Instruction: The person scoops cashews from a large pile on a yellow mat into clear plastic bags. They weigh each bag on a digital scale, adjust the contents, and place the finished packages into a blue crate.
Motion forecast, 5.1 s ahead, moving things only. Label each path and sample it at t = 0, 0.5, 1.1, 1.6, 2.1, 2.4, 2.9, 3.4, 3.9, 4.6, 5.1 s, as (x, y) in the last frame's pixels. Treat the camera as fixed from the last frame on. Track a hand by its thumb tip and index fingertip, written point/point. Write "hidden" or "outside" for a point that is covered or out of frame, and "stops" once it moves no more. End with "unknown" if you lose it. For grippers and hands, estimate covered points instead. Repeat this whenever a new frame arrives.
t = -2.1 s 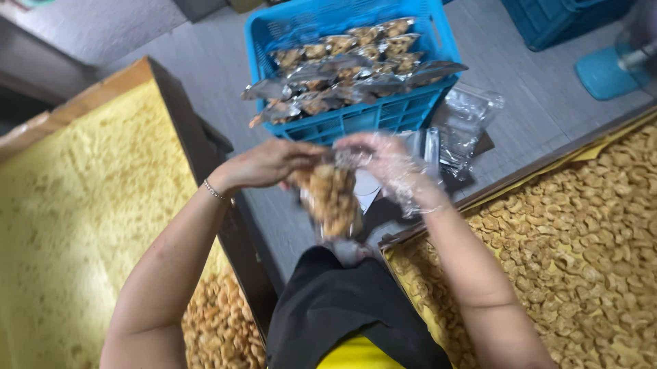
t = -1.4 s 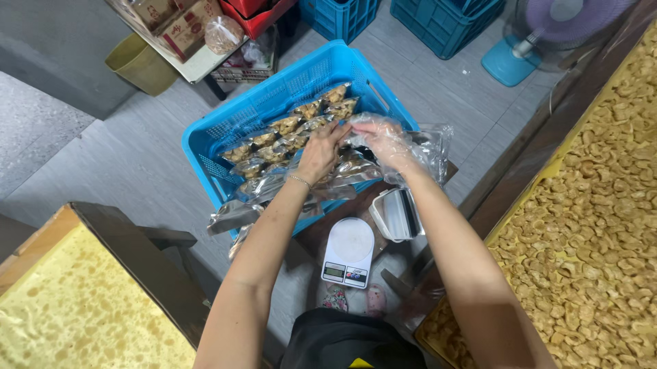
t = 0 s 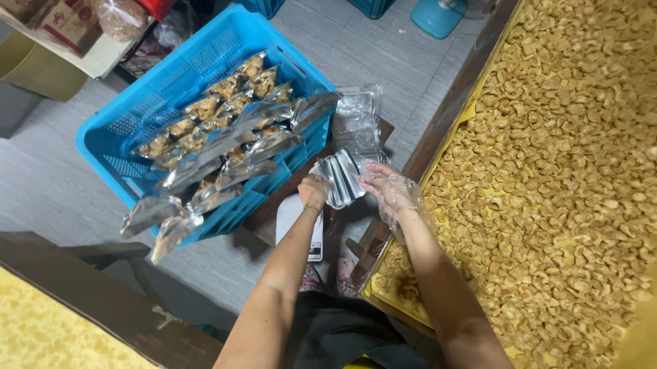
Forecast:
clear zip pouch for cashews: (337, 179) (263, 204) outside outside outside outside outside outside outside outside outside
left hand: (330, 178)/(324, 182) (257, 221)/(256, 212) outside outside outside outside outside outside outside outside outside
right hand: (369, 178)/(368, 167) (306, 176)/(301, 169) outside outside outside outside outside outside outside outside outside

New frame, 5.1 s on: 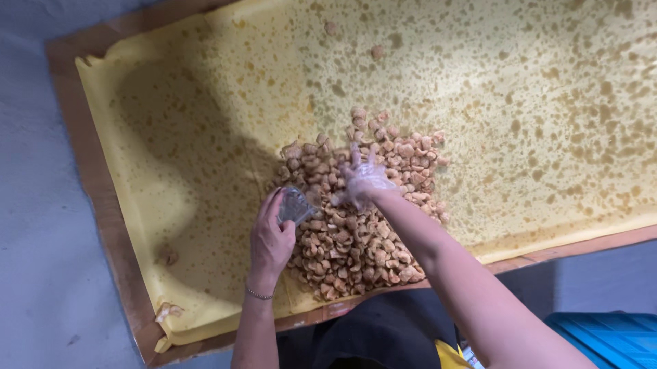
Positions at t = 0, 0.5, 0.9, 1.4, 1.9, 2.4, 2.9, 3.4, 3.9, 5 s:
clear zip pouch for cashews: (296, 206) (304, 211) (320, 206) (385, 186) (384, 189) (390, 194) (382, 217) (369, 204) (376, 194) (382, 204)
left hand: (284, 221)/(280, 191) (289, 227)/(286, 196) (311, 225)/(306, 190) (389, 209)/(369, 167) (389, 211)/(371, 171) (383, 210)/(382, 178) (365, 232)/(370, 198) (353, 216)/(355, 184) (371, 210)/(369, 172) (366, 204)/(373, 175)
right hand: (332, 201)/(339, 157) (353, 214)/(358, 190) (358, 204)/(364, 182) (436, 169)/(419, 147) (410, 174)/(402, 172) (424, 188)/(408, 173) (431, 136)/(469, 126) (378, 196)/(380, 182) (428, 170)/(432, 153) (453, 161)/(443, 156)

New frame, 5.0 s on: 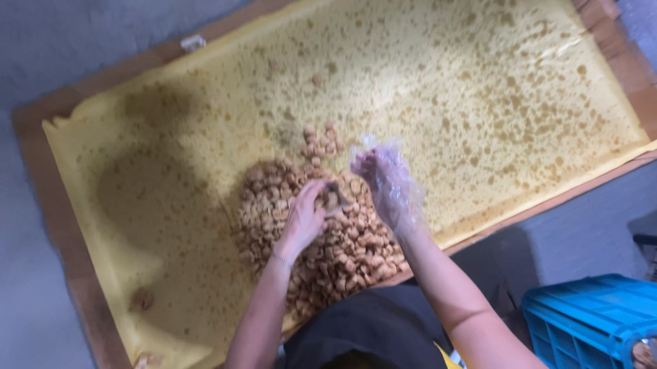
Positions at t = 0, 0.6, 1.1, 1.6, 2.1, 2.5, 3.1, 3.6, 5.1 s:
clear zip pouch for cashews: (333, 199) (308, 182) (281, 166) (272, 164) (294, 193) (320, 206) (322, 216) (340, 211) (351, 217)
left hand: (318, 201)/(319, 174) (294, 197)/(293, 170) (274, 192)/(270, 168) (266, 188)/(260, 164) (285, 210)/(280, 180) (316, 227)/(307, 195) (305, 229)/(311, 200) (326, 223)/(332, 195) (339, 228)/(350, 199)
right hand: (383, 148)/(375, 146) (346, 118)/(348, 112) (310, 83)/(302, 64) (309, 131)/(304, 121) (335, 200)/(334, 194) (332, 197)/(330, 182) (422, 147)/(424, 140) (387, 178)/(387, 176) (377, 214)/(366, 205)

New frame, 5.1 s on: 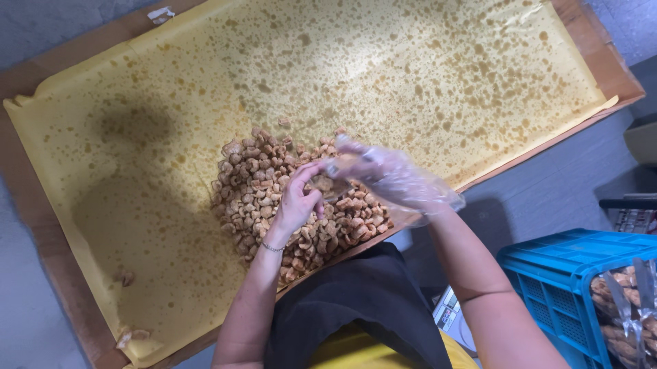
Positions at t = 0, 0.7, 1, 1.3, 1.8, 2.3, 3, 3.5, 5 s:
clear zip pouch for cashews: (328, 184) (319, 190) (358, 189) (454, 225) (583, 329) (569, 359) outside (571, 355) (415, 189)
left hand: (318, 195)/(327, 168) (302, 198)/(315, 174) (338, 198)/(358, 175) (436, 222)/(466, 213) (577, 316)/(604, 323) (568, 348)/(587, 360) outside (580, 349)/(585, 346) (380, 161)/(376, 160)
right hand: (351, 173)/(340, 165) (407, 161)/(403, 152) (428, 182)/(423, 174) (481, 217)/(477, 210) outside outside outside outside (441, 222)/(425, 202)

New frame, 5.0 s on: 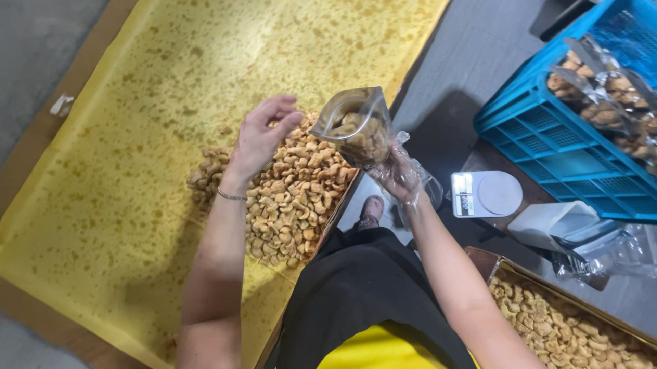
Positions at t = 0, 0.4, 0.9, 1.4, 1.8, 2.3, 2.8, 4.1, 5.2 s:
clear zip pouch for cashews: (355, 127) (333, 123) (324, 121) (300, 136) (296, 140) (299, 137) (336, 112) (314, 127) (316, 125)
left hand: (295, 119)/(295, 121) (302, 192)/(297, 185) (277, 169)/(279, 173) (263, 127)/(258, 116) (278, 126)/(271, 119) (271, 117)/(270, 106) (307, 167)/(296, 169) (297, 143)/(289, 125) (302, 107)/(284, 112)
right hand: (392, 141)/(372, 133) (367, 138)/(349, 136) (362, 132)/(346, 129) (340, 133)/(324, 128) (339, 139)/(322, 137) (335, 140)/(319, 134) (367, 124)/(351, 123) (355, 128)/(338, 122) (346, 135)/(330, 123)

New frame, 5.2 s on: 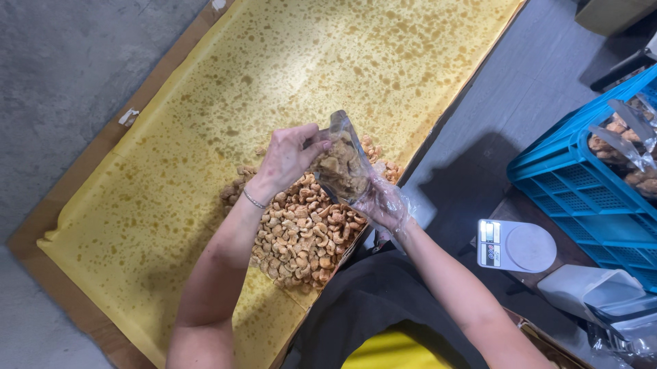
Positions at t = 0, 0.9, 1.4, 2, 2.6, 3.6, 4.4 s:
clear zip pouch for cashews: (342, 161) (330, 163) (332, 213) (346, 241) (336, 190) (359, 154) (370, 148)
left hand: (329, 145)/(313, 148) (320, 150)/(315, 139) (314, 182)/(304, 183) (327, 199)/(320, 199) (315, 163)/(311, 168) (287, 148)/(291, 129) (312, 202)/(308, 193)
right hand: (371, 172)/(357, 159) (367, 173)/(349, 163) (369, 179)/(355, 178) (348, 192)/(338, 187) (388, 149)/(370, 151) (381, 163)/(363, 158) (396, 166)/(382, 161)

